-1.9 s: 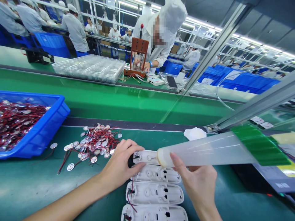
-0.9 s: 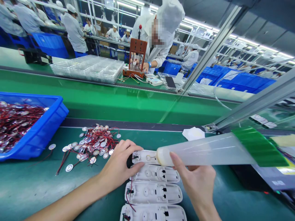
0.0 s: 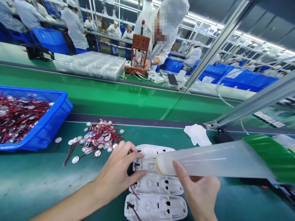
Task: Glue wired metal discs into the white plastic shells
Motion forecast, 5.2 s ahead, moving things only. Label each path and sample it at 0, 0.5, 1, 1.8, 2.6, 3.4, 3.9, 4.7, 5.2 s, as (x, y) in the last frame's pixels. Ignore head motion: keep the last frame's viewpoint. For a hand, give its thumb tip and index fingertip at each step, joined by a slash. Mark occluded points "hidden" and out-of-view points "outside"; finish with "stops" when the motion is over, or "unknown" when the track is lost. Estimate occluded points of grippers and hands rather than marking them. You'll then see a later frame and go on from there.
translucent glue tube with green end: (228, 160) (225, 157) (226, 153) (227, 154) (247, 184) (237, 182) (235, 177) (237, 179) (237, 177)
left hand: (143, 168)/(145, 157) (143, 169)/(144, 158) (143, 169)/(144, 158) (142, 168)/(145, 158) (147, 186)/(148, 167) (142, 188)/(147, 179) stops
right hand: (175, 157)/(177, 159) (173, 157)/(175, 160) (175, 156)/(178, 164) (174, 155)/(177, 163) (198, 174)/(198, 172) (177, 180)/(178, 176) (177, 180)/(178, 178) (177, 176)/(178, 173) (180, 176)/(181, 176)

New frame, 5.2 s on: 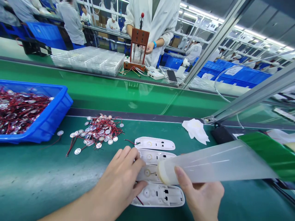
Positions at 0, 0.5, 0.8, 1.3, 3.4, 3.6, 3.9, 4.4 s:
translucent glue tube with green end: (228, 162) (236, 185) (241, 201) (237, 198) (241, 194) (240, 191) (252, 186) (229, 158)
left hand: (141, 177)/(145, 167) (145, 200)/(145, 179) (136, 195)/(142, 186) (140, 192)/(144, 186) (140, 193)/(144, 185) (139, 192)/(143, 184) (144, 188)/(148, 163) (114, 175)/(118, 161)

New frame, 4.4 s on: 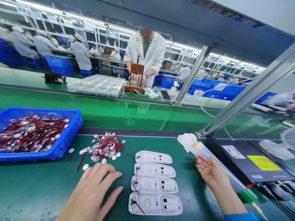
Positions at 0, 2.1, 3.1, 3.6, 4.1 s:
metal disc with red and black wires: hidden hidden (91, 151) (132, 187) (150, 178)
left hand: (119, 187)/(122, 174) (102, 158)/(105, 158) (87, 152)/(88, 148) (127, 180)/(127, 187) (96, 178)/(94, 171)

